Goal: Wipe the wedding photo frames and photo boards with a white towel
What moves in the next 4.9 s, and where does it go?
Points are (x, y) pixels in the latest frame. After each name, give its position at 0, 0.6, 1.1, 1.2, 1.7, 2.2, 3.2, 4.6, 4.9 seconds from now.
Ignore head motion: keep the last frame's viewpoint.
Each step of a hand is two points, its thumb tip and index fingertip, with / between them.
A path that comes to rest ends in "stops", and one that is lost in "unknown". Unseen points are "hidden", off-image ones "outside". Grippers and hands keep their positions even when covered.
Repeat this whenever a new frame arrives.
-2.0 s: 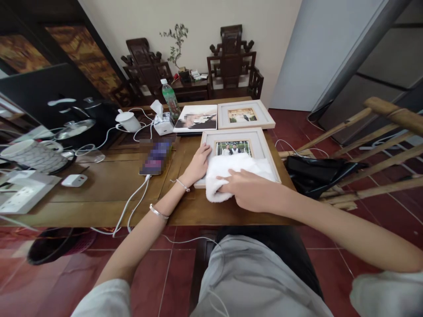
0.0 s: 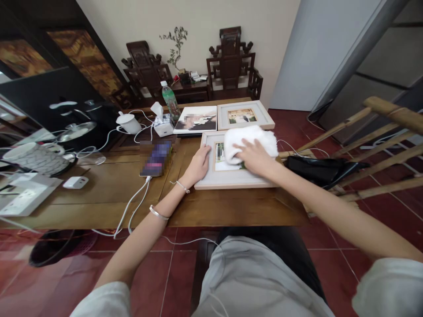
white towel: (251, 144) (264, 169) (231, 139) (235, 132) (263, 152) (253, 146) (237, 154) (266, 168) (227, 166)
left hand: (208, 156)/(213, 147) (210, 155)/(214, 148) (212, 151)/(214, 143) (213, 153)/(214, 144) (211, 158)/(215, 150) (210, 158)/(215, 151) (211, 158)/(217, 150) (212, 156)/(216, 150) (204, 147)/(211, 143)
right hand: (247, 157)/(234, 156) (256, 186)/(244, 182) (220, 154)/(214, 152) (226, 146)/(219, 145) (259, 166)/(248, 169) (248, 161)/(232, 157) (234, 171)/(219, 169) (258, 184)/(251, 187) (220, 183)/(213, 182)

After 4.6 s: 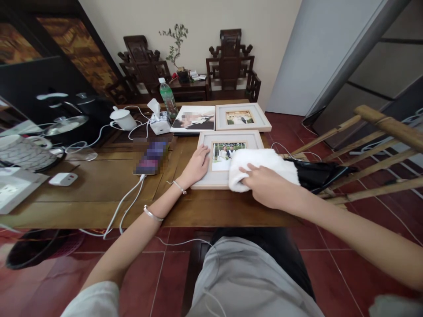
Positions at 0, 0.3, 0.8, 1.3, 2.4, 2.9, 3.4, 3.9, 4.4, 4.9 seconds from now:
white towel: (262, 170) (223, 167) (250, 134) (237, 174) (269, 169) (267, 171) (270, 174) (273, 183) stops
light wooden frame with garden wedding photo: (231, 157) (232, 156) (231, 157) (232, 155) (228, 158) (226, 159) (209, 116) (256, 98) (253, 106) (262, 106)
left hand: (208, 156)/(213, 150) (201, 147)/(208, 143) (208, 158)/(212, 151) (207, 158)/(212, 148) (202, 156)/(199, 143) (196, 154)/(202, 157) (169, 125)/(179, 124) (214, 95)/(218, 97) (217, 112)/(225, 113) (227, 127)/(225, 126)
right hand: (253, 186)/(246, 189) (215, 184)/(209, 183) (248, 145)/(238, 145) (238, 188)/(226, 190) (285, 190)/(260, 187) (289, 192)/(265, 188) (286, 196)/(267, 193) (313, 104)/(293, 104) (288, 119)/(281, 114) (296, 121)/(293, 114)

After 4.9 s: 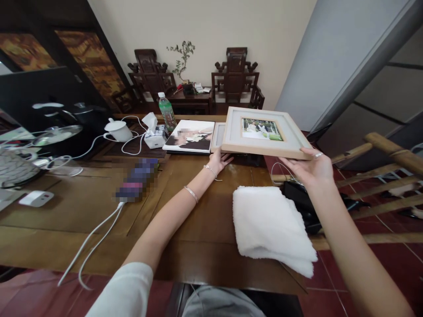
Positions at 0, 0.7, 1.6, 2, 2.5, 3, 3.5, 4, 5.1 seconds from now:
white towel: (271, 226) (271, 226) (271, 226) (271, 226) (271, 226) (271, 226) (271, 226) (271, 226) (285, 217)
light wooden frame with garden wedding photo: (262, 129) (250, 125) (249, 125) (243, 130) stops
left hand: (224, 146)/(223, 145) (225, 148)/(221, 146) (227, 150)/(224, 148) (224, 149)/(220, 147) (223, 148)/(224, 150) (225, 150)/(225, 152) (224, 151)/(229, 152) (206, 148)/(207, 146) unknown
right hand: (300, 151)/(296, 141) (279, 140)/(280, 133) (278, 140)/(280, 133) (269, 143)/(271, 137) (265, 144)/(264, 138) (264, 142)/(270, 142) (261, 144)/(265, 145) (266, 153)/(269, 140) (289, 223)/(292, 232)

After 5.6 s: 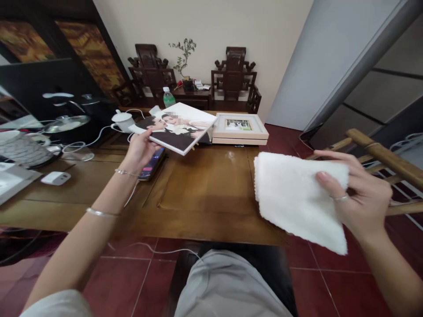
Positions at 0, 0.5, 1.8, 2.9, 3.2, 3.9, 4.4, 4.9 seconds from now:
white towel: (301, 198) (325, 180) (252, 178) (253, 175) (254, 175) (252, 185) (247, 164) (249, 173)
white wedding portrait photo board: (175, 126) (207, 170) hidden (221, 170) stops
left hand: (153, 131)/(155, 127) (173, 154)/(174, 156) unknown
right hand: (320, 175)/(325, 192) (326, 175)/(343, 160) (249, 190)/(239, 192) (256, 191)/(243, 190) (256, 192)/(244, 191) (256, 202)/(245, 204) (249, 179)/(235, 173) (251, 190)/(236, 185)

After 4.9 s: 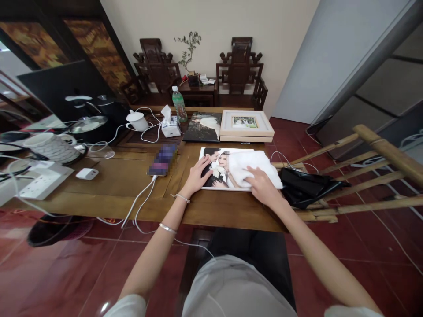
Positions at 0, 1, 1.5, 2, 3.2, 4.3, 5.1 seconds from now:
white towel: (254, 169) (251, 160) (252, 169) (250, 170) (251, 184) (252, 183) (253, 173)
right hand: (256, 185)/(242, 181) (250, 173)/(239, 167) (251, 185)/(239, 181) (247, 185)/(235, 182) (253, 205)/(240, 203) (251, 202)/(239, 199) (249, 191)/(238, 187)

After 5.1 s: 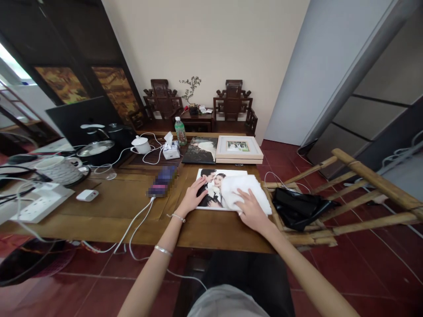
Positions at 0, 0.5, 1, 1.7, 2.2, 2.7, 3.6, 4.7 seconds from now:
white towel: (245, 193) (243, 187) (242, 184) (241, 179) (245, 195) (237, 186) (233, 202) (247, 193)
right hand: (243, 211)/(232, 207) (239, 200)/(231, 194) (239, 197)/(230, 192) (237, 190)/(230, 184) (243, 212)/(233, 208) (232, 197)/(225, 192) (227, 218)/(219, 212) (244, 208)/(233, 203)

